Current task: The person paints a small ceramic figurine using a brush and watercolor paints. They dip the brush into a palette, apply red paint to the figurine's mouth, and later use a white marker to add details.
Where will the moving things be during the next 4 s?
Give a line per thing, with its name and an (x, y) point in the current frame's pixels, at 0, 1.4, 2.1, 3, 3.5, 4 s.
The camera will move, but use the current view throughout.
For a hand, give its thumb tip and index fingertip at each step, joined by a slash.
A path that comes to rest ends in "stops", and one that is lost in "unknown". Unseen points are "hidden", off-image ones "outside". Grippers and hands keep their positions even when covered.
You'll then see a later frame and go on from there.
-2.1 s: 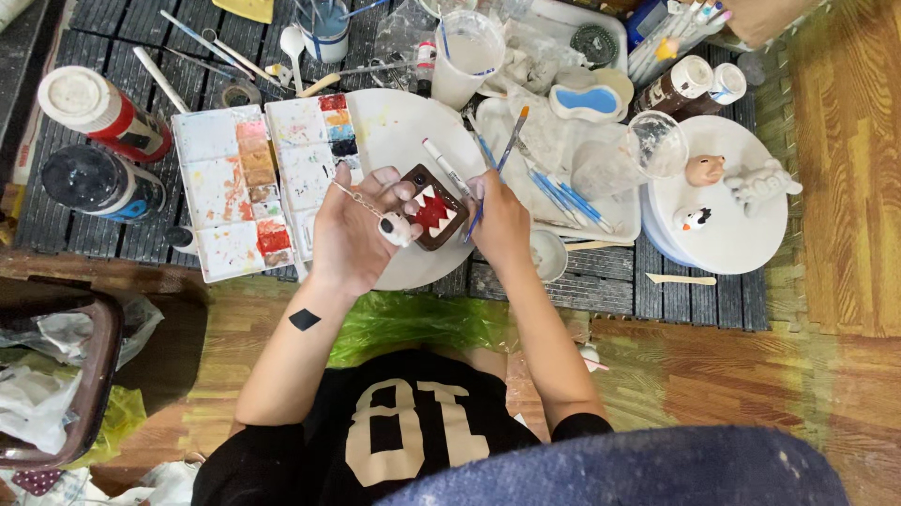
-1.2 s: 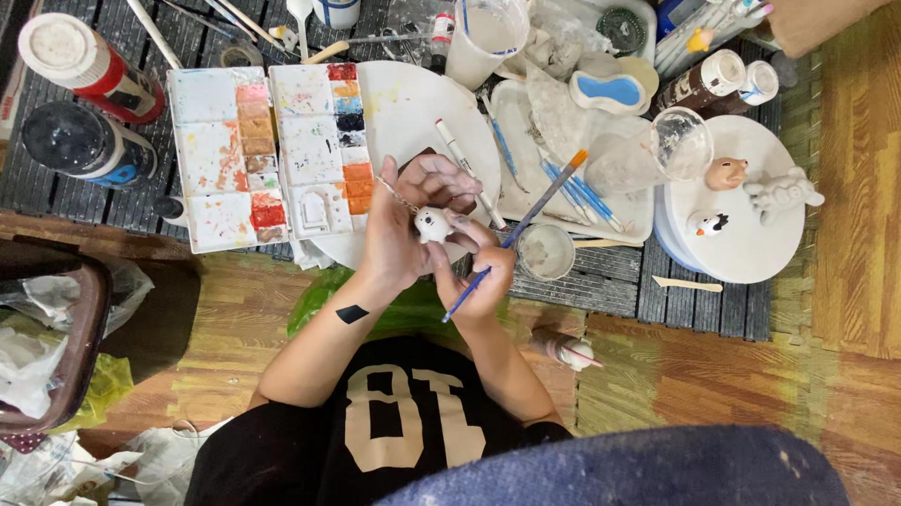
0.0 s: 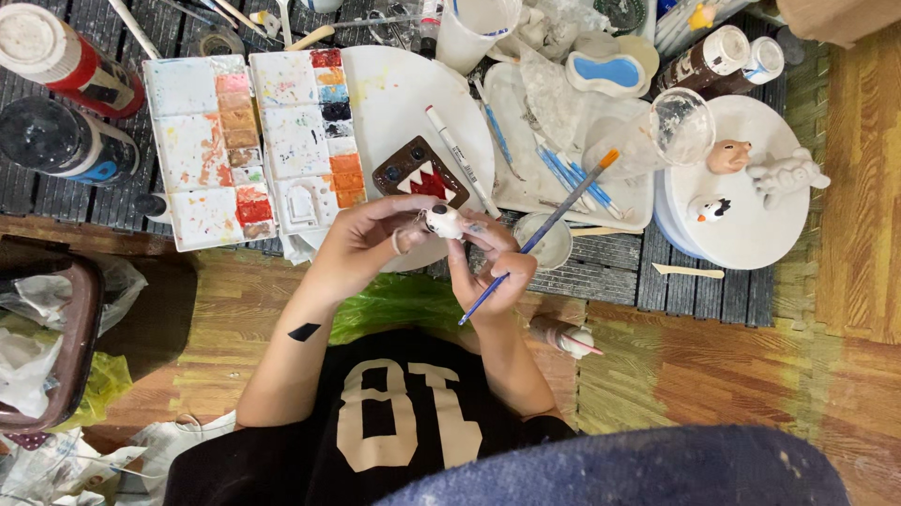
blue paintbrush with orange bristles: (541, 235) (511, 238) (496, 268) (511, 257) (542, 239) (543, 265)
small white keychain figurine: (445, 221) (438, 253) (427, 264) (434, 253) (395, 242) (383, 239)
left hand: (419, 237)/(433, 203) (400, 250)/(431, 227) (386, 252)/(438, 240) (427, 271)/(432, 234) (392, 260)/(392, 222) (381, 259)/(379, 222)
right hand: (450, 241)/(496, 254) (445, 272)/(484, 273) (433, 281)/(468, 295) (437, 267)/(480, 275) (564, 294)/(537, 245) (526, 253)/(523, 251)

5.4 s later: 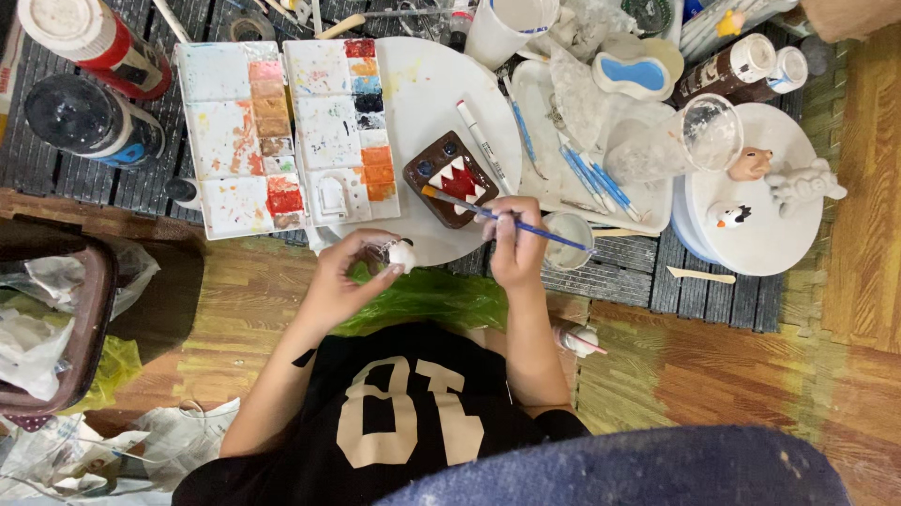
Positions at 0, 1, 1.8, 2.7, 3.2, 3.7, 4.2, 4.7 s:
blue paintbrush with orange bristles: (504, 219) (584, 231) (582, 184) (561, 216) (583, 233) (578, 210) (570, 207) (498, 223)
small white keychain figurine: (401, 254) (431, 98) (439, 105) stops
left hand: (398, 272)/(394, 242) (430, 111)/(430, 82) (414, 113)/(410, 68) (436, 282)/(444, 257) (433, 279)/(438, 260) stops
right hand: (506, 214)/(499, 212) (582, 219)/(566, 221) (581, 172)/(567, 175) (563, 210)/(555, 200) (583, 220)/(567, 215) (577, 197)/(559, 193) (558, 197)/(548, 200) (486, 214)/(479, 211)

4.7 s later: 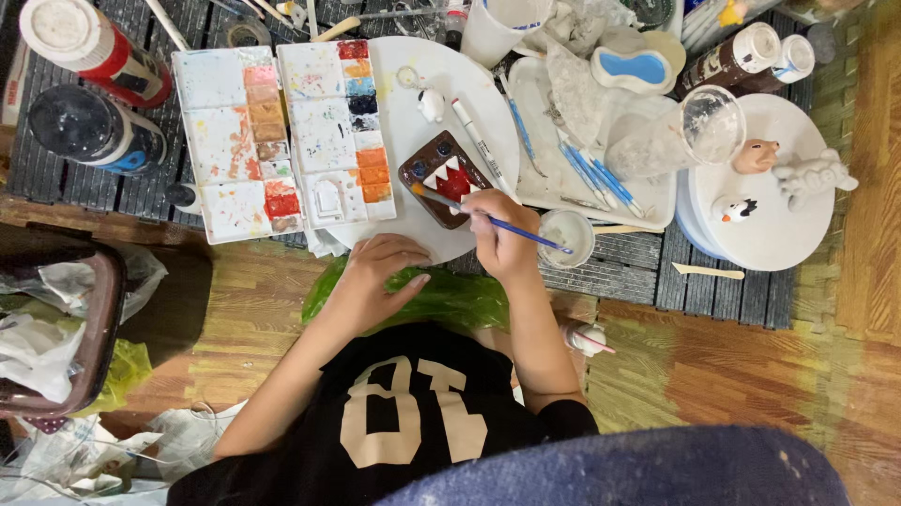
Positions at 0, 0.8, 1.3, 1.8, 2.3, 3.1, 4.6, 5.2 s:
blue paintbrush with orange bristles: (491, 219) (583, 191) (553, 189) (602, 180) (570, 224) (523, 175) (501, 144) (506, 169)
right hand: (479, 210)/(472, 208) (577, 178)/(558, 185) (539, 172)/(526, 187) (590, 164)/(575, 172) (561, 219)/(541, 213) (519, 169)/(502, 171) (476, 148)/(476, 160) (484, 158)/(489, 166)

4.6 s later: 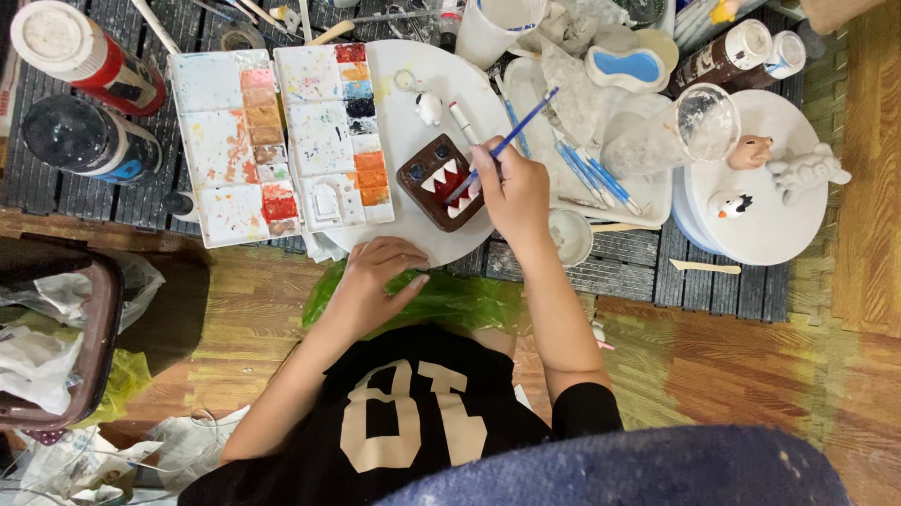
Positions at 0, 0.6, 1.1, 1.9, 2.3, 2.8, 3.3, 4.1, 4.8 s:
blue paintbrush with orange bristles: (500, 146) (505, 171) (499, 193) (453, 152) (468, 171) (517, 205) (565, 171) (493, 202) (477, 246)
right hand: (476, 150)/(475, 162) (484, 160)/(488, 168) (476, 182)/(473, 191) (438, 171)/(460, 161) (446, 174)/(464, 166) (482, 183)/(489, 185) (547, 156)/(541, 155) (476, 198)/(480, 193) (448, 223)/(454, 233)

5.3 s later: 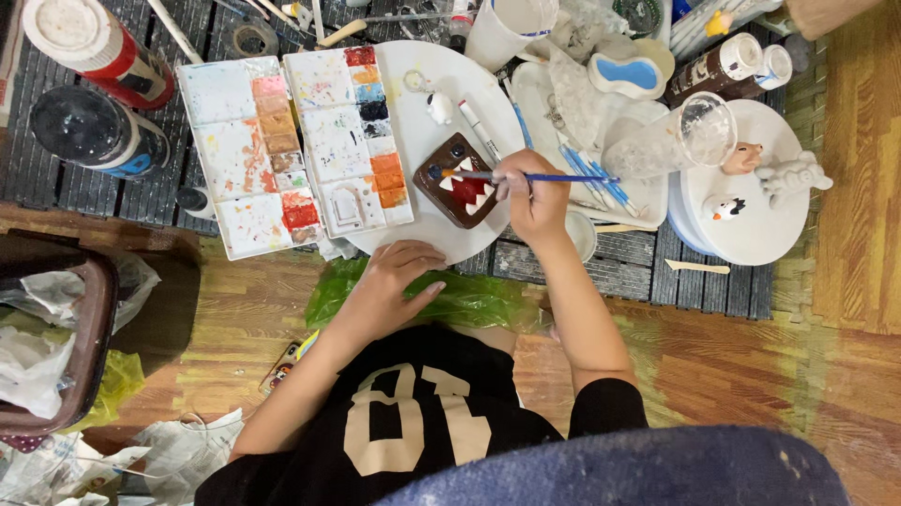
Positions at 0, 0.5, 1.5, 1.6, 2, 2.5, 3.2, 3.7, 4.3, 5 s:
blue paintbrush with orange bristles: (529, 177) (467, 147) (495, 67) (529, 95) (581, 186) (548, 263) (542, 264) (523, 282) (588, 250) (585, 211)
right hand: (514, 168)/(504, 175) (455, 138)/(454, 144) (484, 71)/(480, 80) (518, 91)/(510, 106) (564, 177)/(548, 185) (541, 255)/(530, 253) (534, 258)/(522, 254) (513, 275)/(507, 263) (582, 239)/(564, 237) (577, 195)/(560, 199)

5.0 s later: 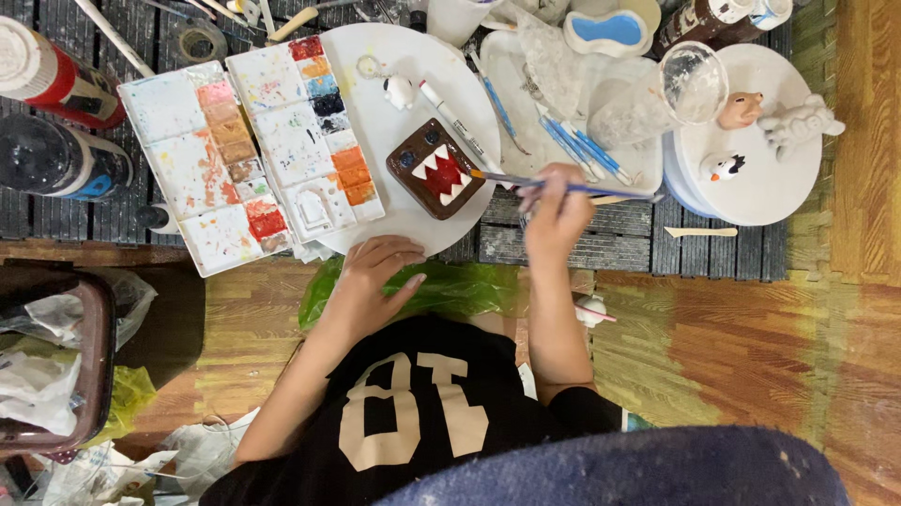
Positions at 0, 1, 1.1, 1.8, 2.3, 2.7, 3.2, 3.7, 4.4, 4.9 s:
blue paintbrush with orange bristles: (566, 186) (510, 192) (494, 209) (486, 222) (502, 252) (562, 237) (543, 267) (583, 216) (533, 116) (482, 41)
white folding paint palette: (251, 153) (251, 153) (251, 153) (251, 153) (251, 153) (251, 153) (251, 153) (251, 153) (240, 166) (238, 170)
left hand: (420, 278)/(420, 258) (421, 278)/(420, 260) (420, 278)/(420, 259) (417, 279)/(414, 262) (415, 278)/(414, 262) (413, 279)/(410, 264) (412, 279)/(409, 265) (399, 287)/(396, 271) (283, 229)/(273, 211) (291, 201)/(269, 172)
right hand: (556, 169)/(538, 175) (497, 174)/(486, 176) (478, 191)/(469, 194) (472, 213)/(464, 208) (486, 242)/(479, 238) (540, 214)/(534, 213) (517, 251)/(502, 247) (572, 208)/(585, 200) (558, 124)/(550, 116) (479, 48)/(483, 34)

